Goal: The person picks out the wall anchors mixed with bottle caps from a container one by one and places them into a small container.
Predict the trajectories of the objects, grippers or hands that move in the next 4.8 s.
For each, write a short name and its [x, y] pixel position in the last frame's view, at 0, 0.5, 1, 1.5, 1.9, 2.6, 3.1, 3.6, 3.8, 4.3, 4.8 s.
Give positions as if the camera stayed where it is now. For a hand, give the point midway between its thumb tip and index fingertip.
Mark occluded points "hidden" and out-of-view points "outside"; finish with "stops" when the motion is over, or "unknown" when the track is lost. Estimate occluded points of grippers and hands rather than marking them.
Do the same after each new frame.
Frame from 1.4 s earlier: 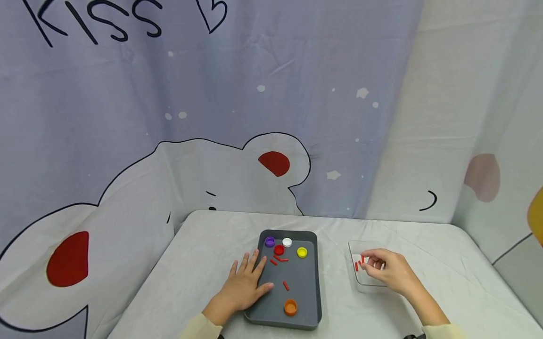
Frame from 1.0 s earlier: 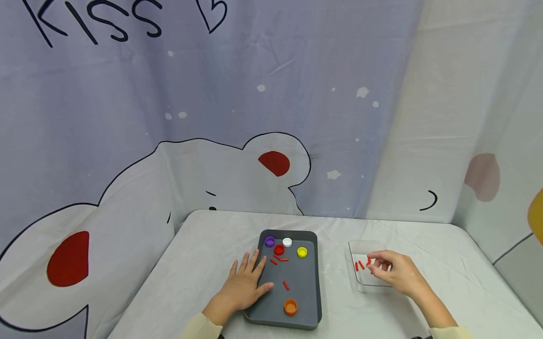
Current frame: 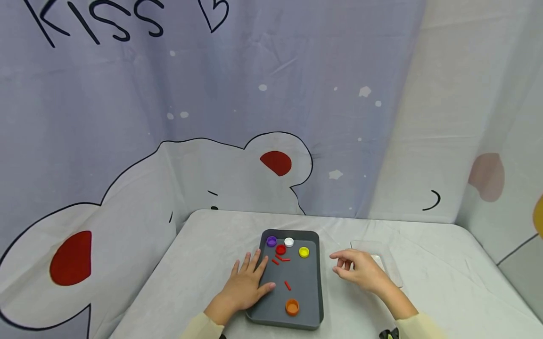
red wall anchor: [288, 285] [288, 285] [288, 285] [288, 285] [288, 285] [288, 285] [288, 286] [289, 284] [291, 283] [296, 272] [324, 264]
right hand: [328, 263] [307, 269] [293, 275] [286, 282] [285, 285] [284, 284] [284, 285] [287, 283] [288, 282] [295, 273] [320, 264]

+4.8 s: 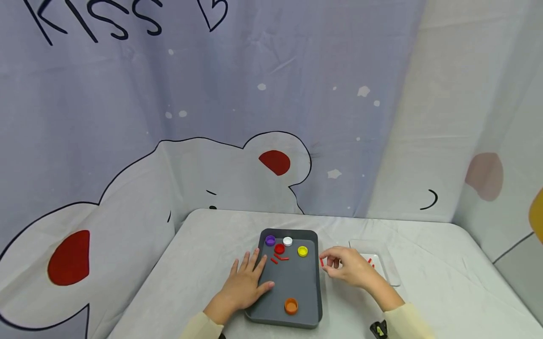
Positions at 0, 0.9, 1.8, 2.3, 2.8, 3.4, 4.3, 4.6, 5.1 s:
red wall anchor: [322, 263] [367, 261] [367, 277] stops
right hand: [319, 263] [364, 263] [364, 261] [319, 256] [290, 258] [274, 260] stops

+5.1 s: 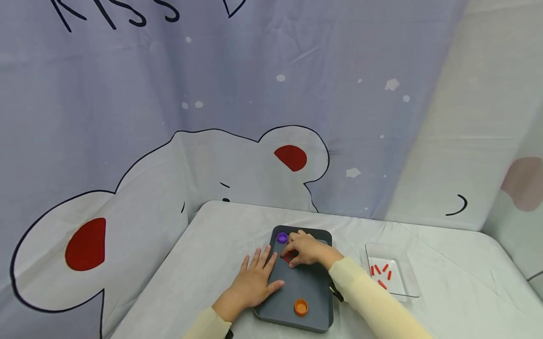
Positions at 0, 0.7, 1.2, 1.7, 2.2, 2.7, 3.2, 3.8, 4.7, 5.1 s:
red wall anchor: [287, 260] [288, 261] [288, 261] [301, 257] [344, 263] [387, 268] [401, 271] [387, 287] stops
right hand: [282, 260] [284, 262] [286, 263] [298, 259] [339, 264] [381, 269] [395, 273] [395, 269] [329, 259] [312, 257]

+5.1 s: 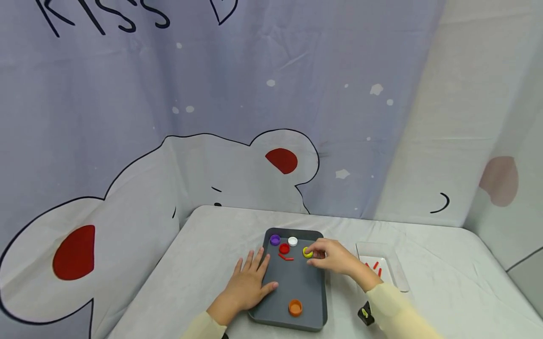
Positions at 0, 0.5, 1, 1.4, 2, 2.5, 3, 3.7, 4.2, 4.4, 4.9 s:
red wall anchor: [289, 259] [289, 259] [289, 259] [290, 260] [289, 265] hidden hidden [289, 261] [307, 261] [324, 262] [372, 265]
right hand: [304, 257] [292, 258] [289, 259] [289, 261] [289, 260] [287, 265] [286, 265] [287, 261] [302, 261] [320, 262] [367, 266]

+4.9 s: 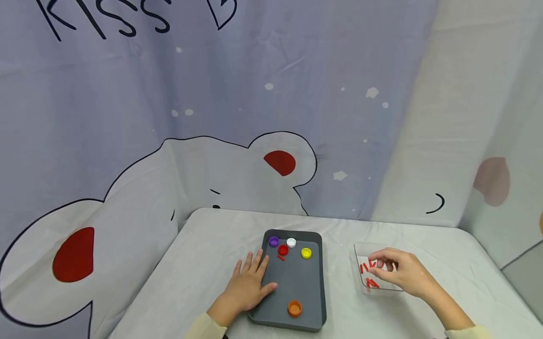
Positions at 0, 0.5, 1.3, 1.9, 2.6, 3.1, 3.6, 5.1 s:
red wall anchor: [370, 264] [389, 268] [379, 281] stops
right hand: [365, 265] [384, 269] [370, 263] [323, 256] [299, 255] [286, 257] [281, 259] [281, 262]

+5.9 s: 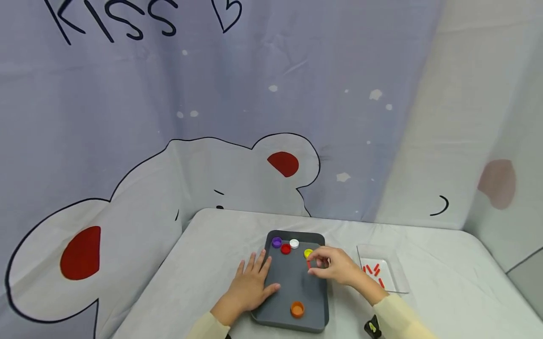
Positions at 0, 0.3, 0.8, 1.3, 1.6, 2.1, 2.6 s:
red wall anchor: [310, 265] [327, 266] [366, 262] [388, 264] [393, 265] [396, 268] hidden
right hand: [305, 265] [322, 265] [361, 264] [383, 265] [388, 266] [391, 268] unknown

